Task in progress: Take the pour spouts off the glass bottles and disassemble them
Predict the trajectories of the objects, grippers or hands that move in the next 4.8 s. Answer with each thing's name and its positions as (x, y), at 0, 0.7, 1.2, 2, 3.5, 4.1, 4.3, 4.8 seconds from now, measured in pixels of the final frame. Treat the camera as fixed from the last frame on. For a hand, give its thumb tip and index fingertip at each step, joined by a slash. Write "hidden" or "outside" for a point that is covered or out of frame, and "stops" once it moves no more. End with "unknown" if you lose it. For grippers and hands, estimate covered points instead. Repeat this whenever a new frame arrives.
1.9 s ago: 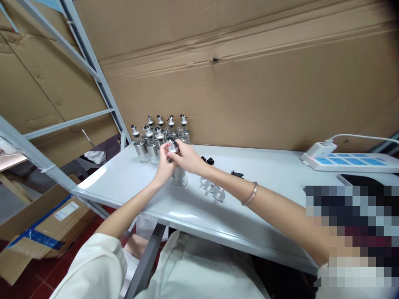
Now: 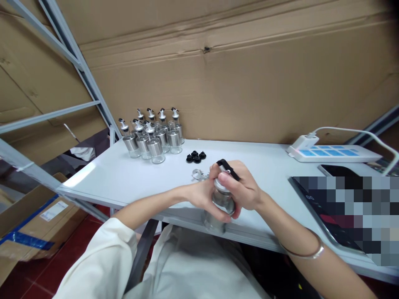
glass bottle with steel sleeve: (218, 213) (207, 214) (169, 171) (171, 147) stops
silver pour spout: (224, 180) (239, 180) (285, 138) (234, 150) (217, 169) (211, 160) stops
black spout lever: (229, 169) (250, 169) (311, 133) (240, 141) hidden (237, 164) (236, 165) (232, 165)
black rubber stopper: hidden (227, 181) (269, 141) (231, 155) (210, 173) (206, 165) stops
small black spout cap: hidden hidden hidden hidden (221, 158) (215, 149) stops
left hand: (230, 223)/(234, 217) (224, 226)/(225, 218) (173, 158)/(166, 144) (202, 153)/(198, 140) (214, 174)/(217, 166) (207, 165)/(211, 158) stops
right hand: (217, 173)/(217, 189) (257, 170)/(223, 175) (296, 136)/(266, 129) (235, 144)/(233, 148) (238, 154)/(236, 155) (237, 159)/(232, 159) (241, 163)/(236, 162) (237, 163)/(230, 165)

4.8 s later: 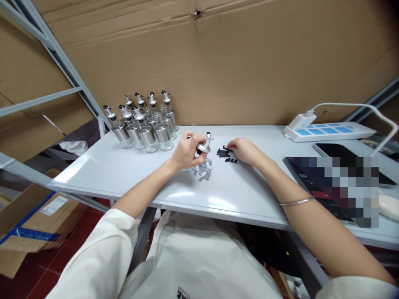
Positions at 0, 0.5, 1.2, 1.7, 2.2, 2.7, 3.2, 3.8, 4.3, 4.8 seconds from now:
right hand: (232, 147)/(225, 149) (224, 155)/(221, 150) (225, 149)/(224, 148) (231, 148)/(225, 150) (229, 156)/(227, 157) (235, 152)/(232, 154) (231, 158)/(226, 157) (227, 156)/(226, 156) (231, 163)/(235, 162) (235, 157)/(231, 159)

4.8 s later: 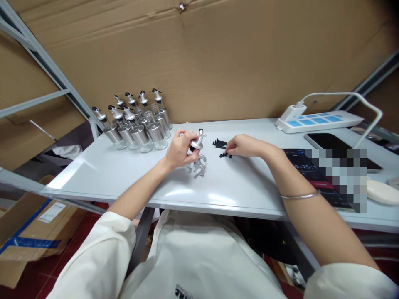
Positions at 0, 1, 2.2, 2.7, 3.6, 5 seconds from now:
silver pour spout: (198, 143) (199, 143) (199, 144) (199, 143) (210, 148) (207, 148)
black rubber stopper: (192, 149) (193, 149) (194, 149) (193, 148) (203, 152) (201, 150)
small black spout cap: (201, 130) (202, 131) (203, 131) (202, 132) (215, 140) (230, 152)
left hand: (194, 148)/(198, 141) (194, 148)/(199, 143) (195, 149)/(199, 142) (196, 149)/(199, 142) (204, 153)/(209, 149) (204, 153)/(208, 146)
right hand: (230, 152)/(226, 155) (221, 159)/(219, 158) (232, 158)/(220, 157) (227, 158)/(222, 157) (214, 136)/(213, 143) (236, 153)/(232, 153)

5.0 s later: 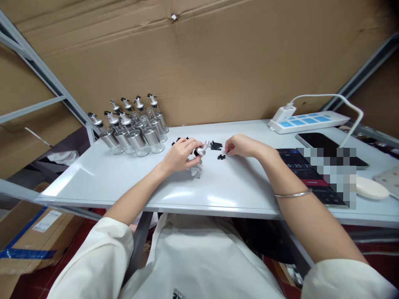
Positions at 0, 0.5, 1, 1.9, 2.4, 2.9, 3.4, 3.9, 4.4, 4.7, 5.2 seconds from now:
silver pour spout: (202, 150) (202, 150) (202, 150) (206, 148) (198, 146) (196, 143) (200, 148) (204, 150) (199, 147) (198, 146) (209, 127)
black rubber stopper: (196, 153) (196, 152) (197, 152) (200, 148) (194, 147) (191, 143) (196, 148) (199, 150) (194, 146) (193, 145) (177, 131)
left hand: (199, 155)/(203, 148) (199, 155)/(203, 148) (200, 155)/(203, 148) (202, 151)/(201, 145) (195, 142)/(191, 150) (194, 134)/(188, 149) (196, 143)/(189, 154) (197, 149)/(196, 150) (191, 144)/(191, 143) (190, 140)/(190, 144) (176, 129)/(177, 134)
right hand: (231, 154)/(227, 155) (230, 156)/(217, 157) (222, 151)/(217, 151) (205, 150)/(211, 156) (199, 148)/(200, 154) (199, 146)/(199, 149) (201, 143)/(207, 151) (205, 147)/(211, 153) (199, 148)/(213, 156) (198, 148)/(210, 155) (212, 133)/(210, 136)

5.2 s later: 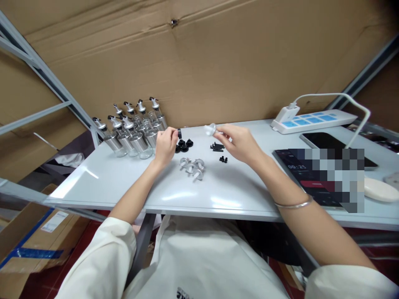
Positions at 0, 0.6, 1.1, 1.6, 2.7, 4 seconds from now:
silver pour spout: (211, 130) (215, 124) (208, 134) (209, 173) (205, 175) (208, 177)
black rubber stopper: (179, 134) (188, 148) (188, 149) hidden hidden hidden
left hand: (178, 131)/(179, 137) (189, 149)/(192, 147) (190, 141)/(194, 138) (198, 145)/(206, 159) (193, 178)/(202, 166) (134, 122)/(132, 123)
right hand: (214, 135)/(212, 138) (218, 130)/(215, 129) (210, 138)/(211, 136) (214, 169)/(212, 174) (207, 181)/(205, 170) (207, 141)/(208, 144)

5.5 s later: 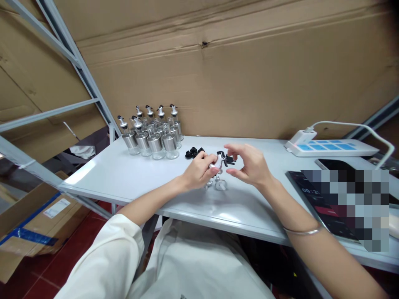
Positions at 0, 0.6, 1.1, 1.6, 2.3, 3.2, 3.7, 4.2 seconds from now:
silver pour spout: (218, 161) (219, 177) (219, 176) (216, 179) stops
left hand: (218, 170)/(216, 170) (231, 186)/(216, 180) (228, 185)/(216, 180) (229, 187)/(213, 185) (230, 187)/(215, 187) (231, 189)/(219, 192) stops
right hand: (223, 168)/(219, 150) (223, 181)/(223, 167) (220, 175)/(227, 169) (216, 180)/(224, 171) (218, 178)/(227, 173) (220, 180)/(227, 175) (223, 179)/(226, 175) (224, 176)/(227, 175)

